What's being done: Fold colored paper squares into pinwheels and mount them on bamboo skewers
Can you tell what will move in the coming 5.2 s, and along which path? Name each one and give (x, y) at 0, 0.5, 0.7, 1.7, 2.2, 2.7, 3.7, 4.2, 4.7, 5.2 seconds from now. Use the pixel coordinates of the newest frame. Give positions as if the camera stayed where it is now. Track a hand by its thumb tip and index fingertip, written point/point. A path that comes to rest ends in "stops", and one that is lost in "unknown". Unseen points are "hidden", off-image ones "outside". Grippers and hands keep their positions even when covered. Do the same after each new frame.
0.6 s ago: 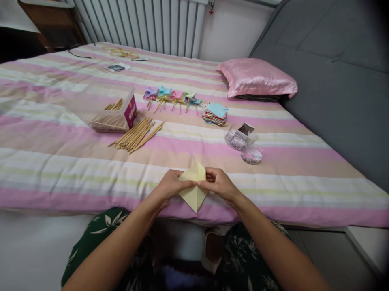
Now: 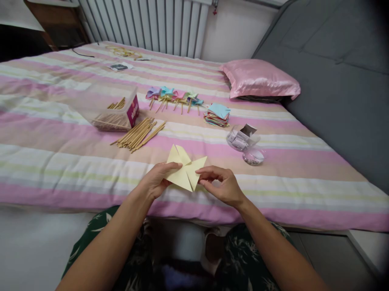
yellow paper pinwheel: (185, 169) (189, 172) (190, 172) (196, 173) (197, 173) (197, 175) (200, 174) (199, 175) stops
left hand: (184, 165)/(184, 163) (188, 170)/(189, 169) (192, 171)/(192, 171) (198, 172)/(197, 173) (200, 173)/(200, 173) (200, 174)/(200, 175) stops
right hand: (202, 181)/(197, 173) (199, 182)/(197, 179) (199, 180)/(199, 180) (199, 174)/(203, 177) (200, 174)/(205, 177) (199, 175)/(206, 178) (202, 171)/(201, 171) (201, 174)/(199, 174) (200, 175)/(200, 176) (203, 171)/(203, 175)

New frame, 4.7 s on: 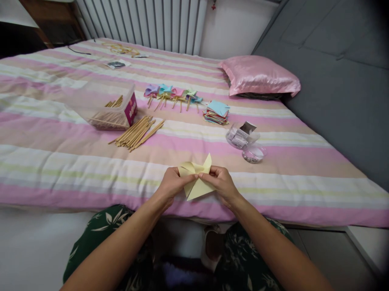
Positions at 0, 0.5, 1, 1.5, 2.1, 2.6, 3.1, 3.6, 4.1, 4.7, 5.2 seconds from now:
yellow paper pinwheel: (198, 175) (197, 175) (196, 176) (187, 167) (186, 166) (191, 164) (194, 165) (194, 164) (195, 165) (196, 167) (197, 169)
left hand: (201, 176)/(199, 174) (199, 175)/(198, 172) (199, 175)/(198, 171) (189, 165)/(188, 162) (186, 163)/(187, 160) (190, 165)/(189, 163) (194, 167)/(193, 167) (195, 168)/(194, 170) (196, 169)/(195, 171) (195, 168)/(194, 169) (198, 172)/(196, 175)
right hand: (199, 174)/(199, 174) (202, 170)/(202, 174) (207, 164)/(207, 171) (210, 170)/(208, 163) (194, 182)/(189, 176) (196, 174)/(195, 175) (198, 171)/(198, 174) (199, 171)/(198, 173) (199, 171)/(199, 174) (199, 171)/(204, 163) (200, 171)/(200, 172)

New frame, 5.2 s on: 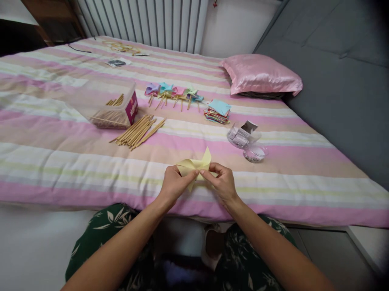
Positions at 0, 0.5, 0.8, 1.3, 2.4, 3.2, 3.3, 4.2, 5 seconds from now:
yellow paper pinwheel: (199, 168) (200, 171) (199, 173) (197, 186) (184, 163) (190, 164) (191, 164) (195, 163) (196, 163)
left hand: (199, 171)/(198, 174) (201, 173)/(201, 172) (195, 165)/(196, 167) (196, 188)/(193, 190) (183, 163)/(182, 164) (190, 164)/(187, 168) (190, 164)/(187, 170) (196, 166)/(193, 172) (196, 167)/(194, 172)
right hand: (201, 170)/(201, 171) (202, 172)/(202, 176) (202, 175)/(200, 175) (201, 188)/(198, 189) (209, 167)/(212, 159) (190, 182)/(188, 178) (191, 180)/(189, 177) (199, 170)/(198, 174) (199, 169)/(198, 174)

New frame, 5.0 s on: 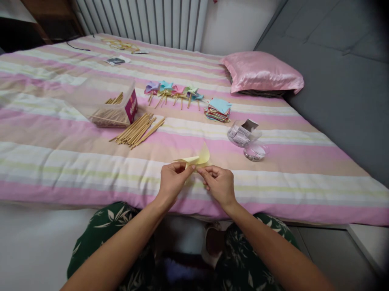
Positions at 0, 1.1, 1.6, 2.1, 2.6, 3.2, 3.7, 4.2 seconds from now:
yellow paper pinwheel: (196, 162) (196, 163) (194, 163) (198, 168) (198, 167) (196, 174) (191, 175) (185, 164)
left hand: (196, 166)/(194, 171) (198, 168)/(195, 173) (194, 165)/(189, 173) (196, 170)/(192, 175) (196, 170)/(192, 176) (191, 175)/(189, 180) (184, 178)/(180, 181) (181, 166)/(178, 171)
right hand: (199, 168)/(198, 172) (199, 169)/(199, 172) (200, 168)/(202, 175) (203, 169)/(202, 167) (204, 167)/(204, 160) (205, 170)/(201, 162) (223, 157)/(224, 147) (263, 146)/(255, 143)

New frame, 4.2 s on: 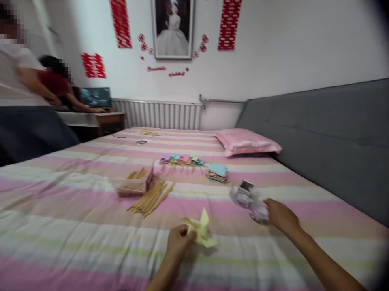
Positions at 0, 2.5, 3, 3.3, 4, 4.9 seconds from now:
yellow paper pinwheel: (199, 230) (197, 227) (197, 227) (197, 226) (198, 225) (198, 222)
left hand: (195, 232)/(193, 239) (194, 228)/(191, 237) (194, 228)/(191, 236) (195, 227)/(191, 235) (195, 226)/(192, 234) (197, 224)/(194, 231)
right hand: (269, 206)/(262, 204) (250, 213)/(252, 215) (268, 225)/(264, 228) unknown

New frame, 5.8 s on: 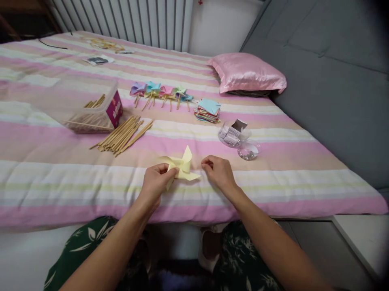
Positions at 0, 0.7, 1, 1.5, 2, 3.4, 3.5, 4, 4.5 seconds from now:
yellow paper pinwheel: (181, 167) (183, 164) (185, 164) (185, 164) (185, 164) (188, 169) (188, 170) (187, 171) (189, 169)
small metal thumbtack: (201, 165) (184, 174) (184, 173) (186, 172) hidden hidden hidden hidden hidden
left hand: (180, 168)/(176, 175) (182, 168)/(180, 176) (185, 170)/(180, 178) (187, 173)/(184, 176) (187, 173)/(185, 176) (188, 174)/(188, 175) (187, 175)/(190, 172) (187, 177)/(187, 174) (190, 176)/(187, 180)
right hand: (204, 165)/(201, 165) (185, 175)/(184, 174) (185, 174)/(185, 171) (187, 173)/(187, 171) (189, 173)/(188, 172) (188, 174)/(187, 169) (189, 174)/(187, 169) stops

